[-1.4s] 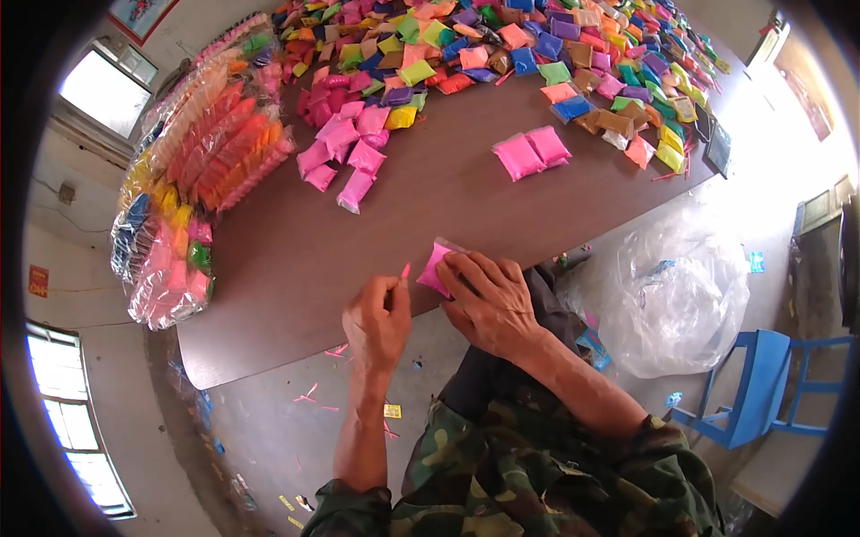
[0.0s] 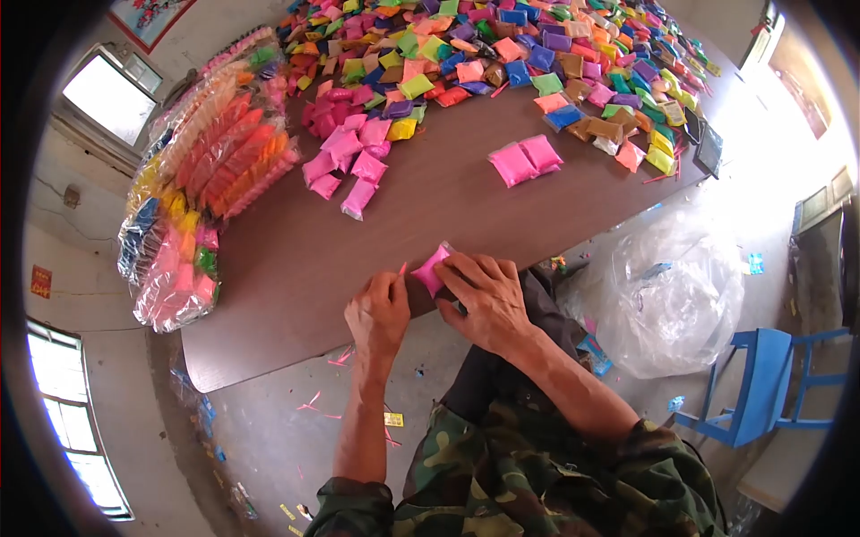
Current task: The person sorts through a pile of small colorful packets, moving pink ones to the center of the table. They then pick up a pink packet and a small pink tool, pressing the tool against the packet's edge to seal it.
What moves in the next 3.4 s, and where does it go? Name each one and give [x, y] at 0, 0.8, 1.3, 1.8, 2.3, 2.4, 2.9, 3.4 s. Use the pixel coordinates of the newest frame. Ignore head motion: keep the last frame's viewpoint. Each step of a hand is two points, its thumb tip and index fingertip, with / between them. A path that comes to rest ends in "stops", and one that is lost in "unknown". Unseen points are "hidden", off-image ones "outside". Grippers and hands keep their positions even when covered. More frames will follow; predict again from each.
pink clay packet: [435, 271] [435, 270] [446, 234] [486, 192] [485, 180] stops
small pink tool: [402, 270] [388, 263] [382, 262] [382, 262] [381, 263] [381, 262] [381, 264] [373, 262]
left hand: [401, 278]/[396, 285] [383, 267]/[378, 271] [378, 271]/[374, 278] [379, 272]/[374, 277] [378, 271]/[373, 278] [378, 271]/[374, 279] [379, 272]/[373, 278] [371, 272]/[367, 275]
right hand: [447, 305]/[441, 268] [443, 309]/[440, 273] [449, 248]/[454, 227] [502, 231]/[512, 226] [483, 224]/[481, 202] [483, 222]/[481, 198] [480, 218]/[479, 198] [430, 238]/[426, 225]

